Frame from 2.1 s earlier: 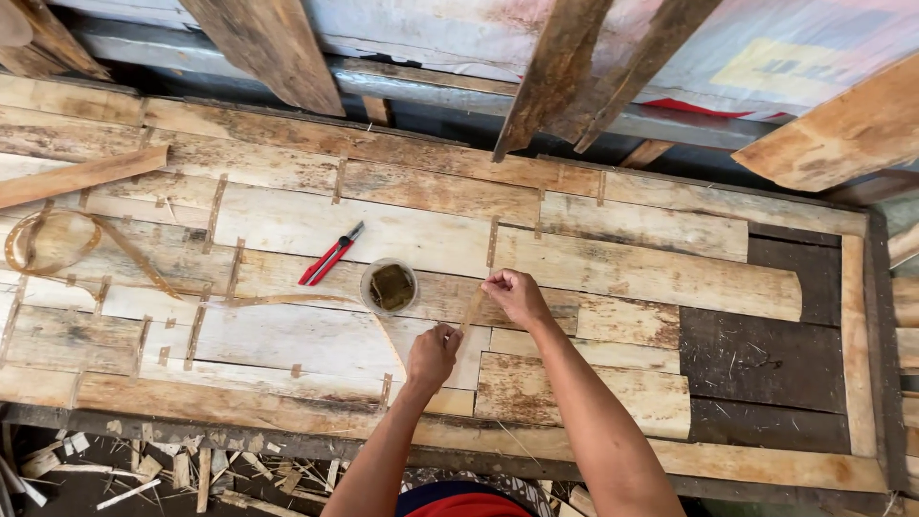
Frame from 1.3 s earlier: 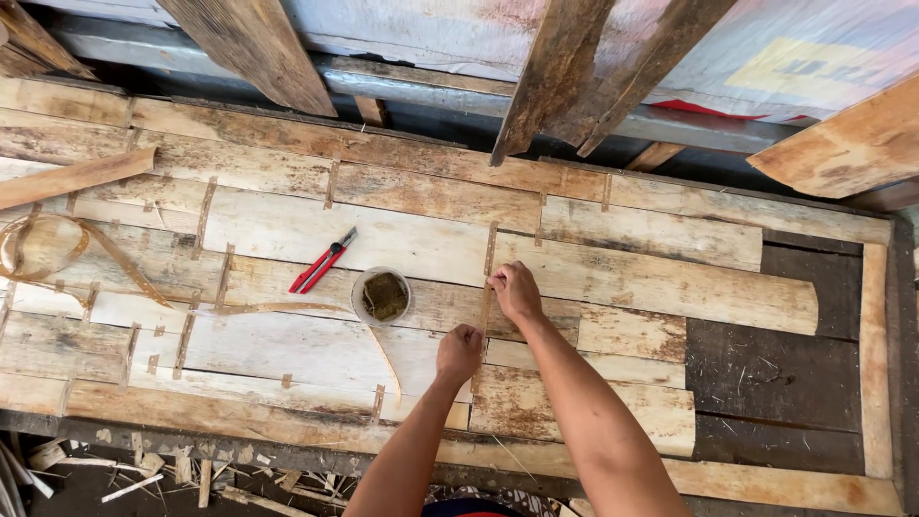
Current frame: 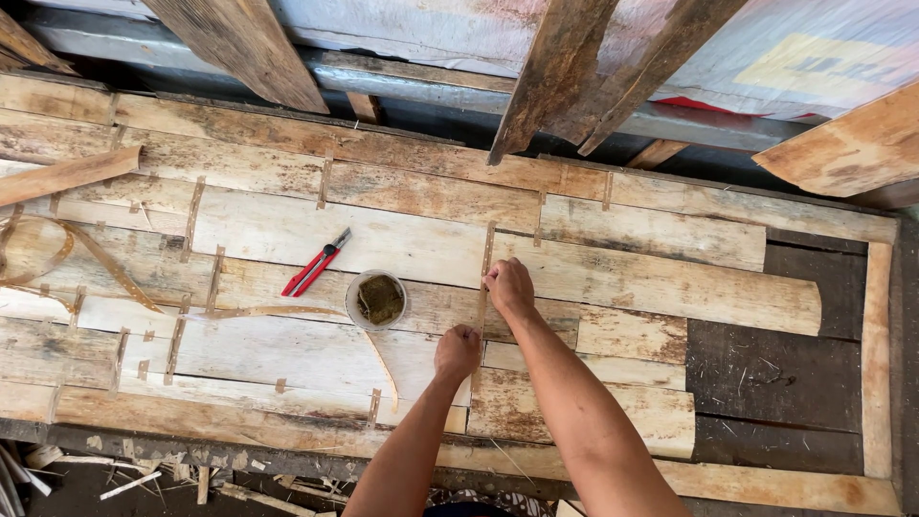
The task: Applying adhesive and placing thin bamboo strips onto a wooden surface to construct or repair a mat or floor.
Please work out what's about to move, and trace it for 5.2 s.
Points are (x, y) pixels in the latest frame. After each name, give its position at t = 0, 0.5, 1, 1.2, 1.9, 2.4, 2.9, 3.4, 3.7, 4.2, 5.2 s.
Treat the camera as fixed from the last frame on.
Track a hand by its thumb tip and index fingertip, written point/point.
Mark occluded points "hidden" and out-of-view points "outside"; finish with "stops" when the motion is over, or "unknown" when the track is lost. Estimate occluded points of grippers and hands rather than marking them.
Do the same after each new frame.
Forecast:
short strip of brown paper tape: (481, 310) (478, 310) (480, 311) (481, 310) (478, 308) (495, 324) (479, 316) (478, 306) (473, 307) (479, 309) (389, 345)
left hand: (478, 330)/(475, 336) (475, 332)/(472, 337) (476, 332)/(472, 338) (477, 330)/(472, 336) (483, 326)/(476, 332) (517, 356)/(511, 365) (470, 319)/(466, 311) (469, 319)/(464, 314) (468, 322)/(464, 316) (468, 324)/(465, 323) (390, 356)/(391, 355)
right hand: (484, 278)/(492, 280) (487, 273)/(494, 273) (480, 282)/(496, 273) (482, 291)/(496, 272) (475, 296)/(493, 264) (479, 304)/(497, 270) (492, 292)/(494, 280) (476, 276)/(497, 273) (476, 285)/(497, 276) (481, 269)/(497, 273) (436, 304)/(442, 295)

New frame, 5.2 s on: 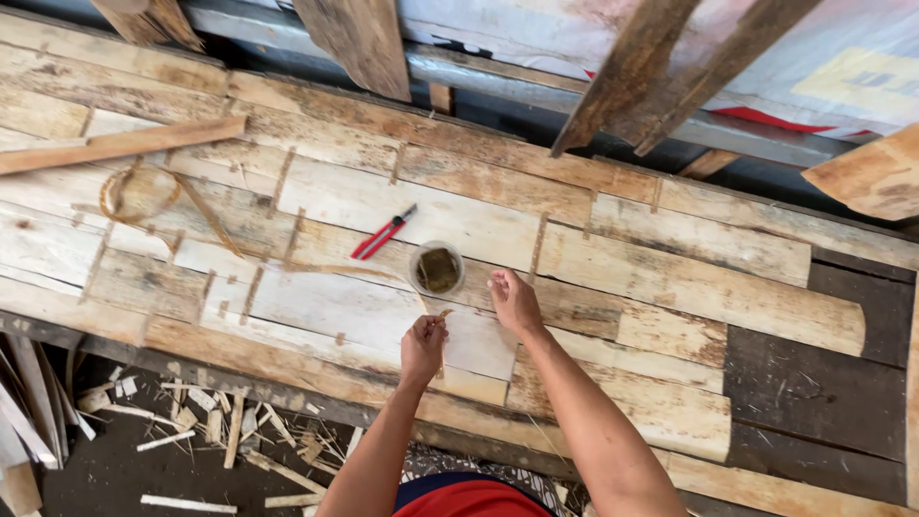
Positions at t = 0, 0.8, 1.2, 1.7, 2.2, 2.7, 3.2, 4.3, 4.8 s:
short strip of brown paper tape: (442, 314) (474, 303) (501, 306) (505, 290) (502, 293) (490, 305) (478, 255) (483, 214) (481, 212)
clear plastic cup with sponge: (437, 269) (511, 294) (506, 292) (509, 293) (506, 294) (502, 301) (503, 292) stops
left hand: (442, 324)/(442, 324) (464, 310)/(463, 317) (498, 313)/(489, 320) (495, 305)/(484, 310) (496, 308)/(487, 309) (483, 310)/(474, 321) (466, 271)/(465, 278) (476, 230)/(475, 237) (476, 225)/(475, 233)
right hand: (489, 281)/(494, 274) (539, 300)/(552, 293) (511, 296)/(515, 295) (506, 292)/(536, 277) (496, 291)/(530, 283) (501, 290)/(526, 286) (515, 250)/(521, 248) (493, 198)/(496, 201) (486, 194)/(490, 196)

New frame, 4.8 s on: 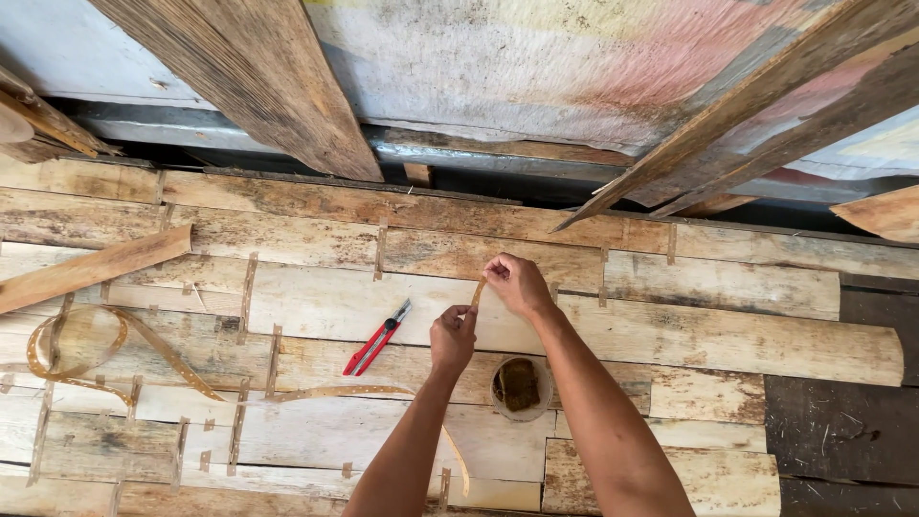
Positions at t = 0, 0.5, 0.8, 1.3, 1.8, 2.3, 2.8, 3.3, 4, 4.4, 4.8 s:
short strip of brown paper tape: (478, 293) (484, 275) (485, 263) (482, 261) (483, 261) (480, 260) (480, 259) (482, 262) (491, 259) (495, 265) (484, 274)
left hand: (475, 308)/(474, 314) (484, 290)/(485, 300) (487, 278)/(487, 289) (484, 276)/(486, 289) (482, 276)/(484, 288) (482, 277)/(485, 288) (479, 274)/(482, 287) (485, 278)/(480, 284) (486, 285)/(490, 279) (497, 289)/(496, 294) (472, 284)/(467, 281)
right hand: (482, 275)/(487, 274) (482, 252)/(490, 249) (484, 242)/(490, 237) (482, 240)/(489, 236) (482, 240)/(495, 232) (480, 240)/(496, 234) (480, 236)/(496, 231) (475, 245)/(495, 228) (480, 247)/(503, 219) (479, 249)/(498, 229) (479, 242)/(496, 226)

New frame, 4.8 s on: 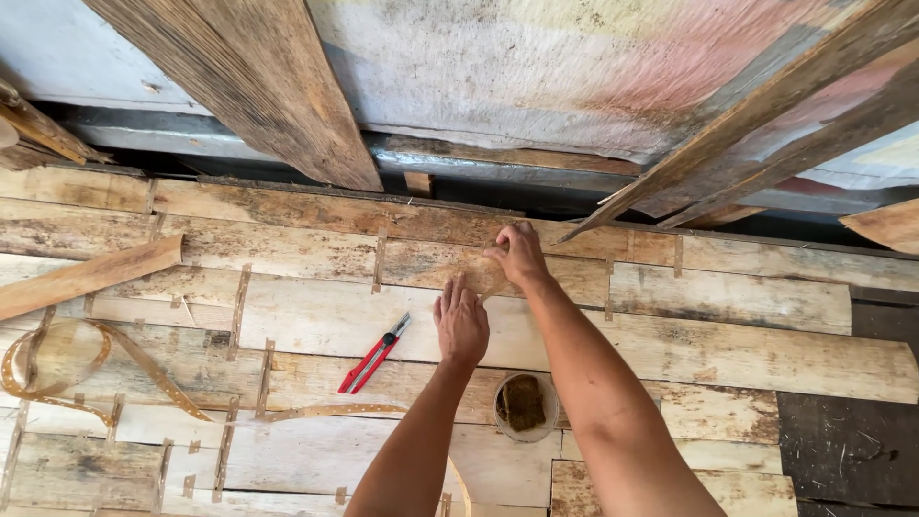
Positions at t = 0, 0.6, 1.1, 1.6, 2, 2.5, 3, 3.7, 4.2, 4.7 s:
short strip of brown paper tape: (491, 290) (490, 298) (491, 297) (495, 293) (470, 283) (473, 308) (472, 310) stops
left hand: (479, 301)/(474, 297) (478, 308)/(475, 305) (481, 305)/(477, 300) (479, 301)/(478, 299) (467, 293)/(465, 292) (472, 318)/(476, 327) stops
right hand: (485, 256)/(502, 240) (486, 256)/(505, 246) (488, 241)/(506, 240) (508, 277)/(506, 275) (510, 278)/(507, 279) (483, 287)/(495, 296) (475, 291)/(495, 302) (474, 292)/(495, 303) (472, 293)/(496, 301) (467, 301)/(494, 303)

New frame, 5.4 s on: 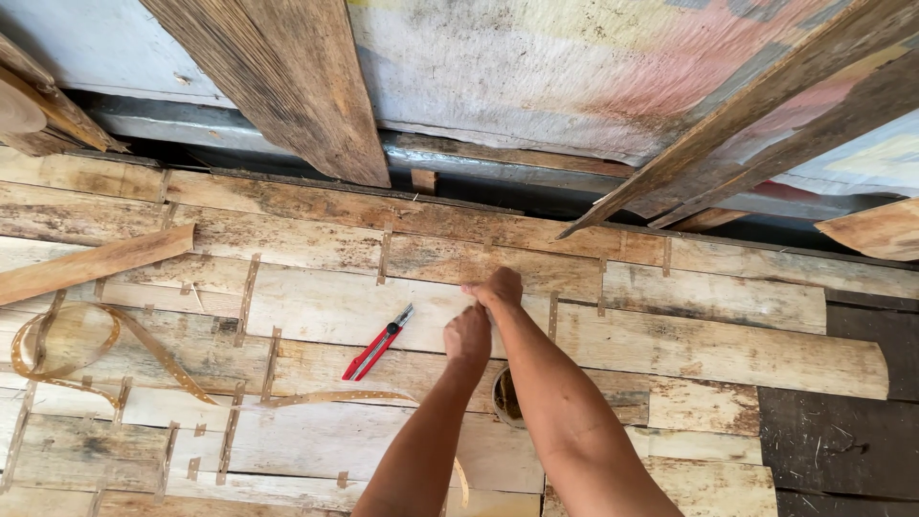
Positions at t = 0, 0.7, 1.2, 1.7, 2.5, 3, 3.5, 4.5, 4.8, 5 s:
short strip of brown paper tape: (475, 302) (482, 327) (480, 338) (436, 382) (498, 422) (523, 401) (525, 383) (514, 389) (454, 385) (430, 370)
clear plastic cup with sponge: (508, 396) (508, 396) (508, 396) (508, 396) (508, 396) (526, 396) (522, 382) (519, 379) (526, 378) (517, 384)
left hand: (476, 326)/(471, 322) (477, 337)/(471, 340) (474, 347)/(468, 346) (428, 394)/(424, 391) (501, 423)/(495, 422) (505, 413)/(504, 409) (515, 394)/(505, 396) (510, 408)/(503, 395) (447, 394)/(445, 391) (427, 383)/(427, 387)
right hand: (462, 287)/(488, 293) (466, 284)/(488, 288) (470, 279)/(489, 290) (471, 289)/(488, 285) (509, 417)/(514, 410) (548, 399)/(560, 382) (514, 388)/(544, 374) (525, 374)/(542, 371) (539, 364)/(558, 367) (531, 350)/(539, 350)

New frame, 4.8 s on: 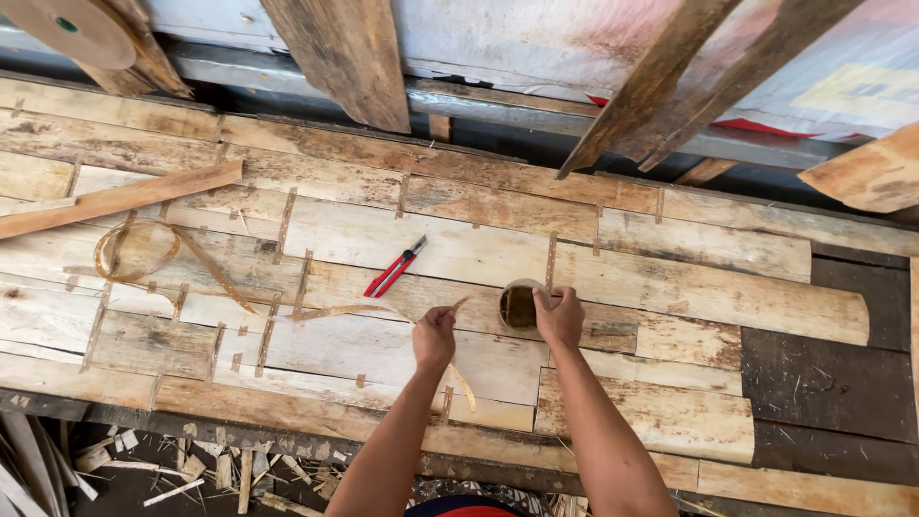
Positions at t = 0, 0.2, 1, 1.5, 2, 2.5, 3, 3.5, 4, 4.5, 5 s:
short strip of brown paper tape: (458, 304) (437, 292) (430, 283) (428, 285) (428, 287) (432, 284) (424, 306) (393, 325) (374, 325) (419, 328) hidden
left hand: (451, 311)/(450, 311) (434, 302)/(434, 307) (428, 293)/(427, 302) (427, 293)/(426, 303) (428, 293)/(425, 305) (432, 291)/(431, 301) (421, 311)/(417, 314) (389, 332)/(388, 332) (373, 329)/(371, 331) (420, 331)/(421, 329) (364, 325)/(363, 329)
right hand: (534, 290)/(551, 296) (525, 269)/(532, 270) (437, 273)/(444, 272) (429, 270)/(443, 273) (424, 281)/(444, 275) (427, 284)/(447, 276) (425, 286)/(447, 274) (429, 271)/(444, 273) (399, 360)/(394, 358) (432, 344)/(439, 341) (412, 331)/(416, 328)

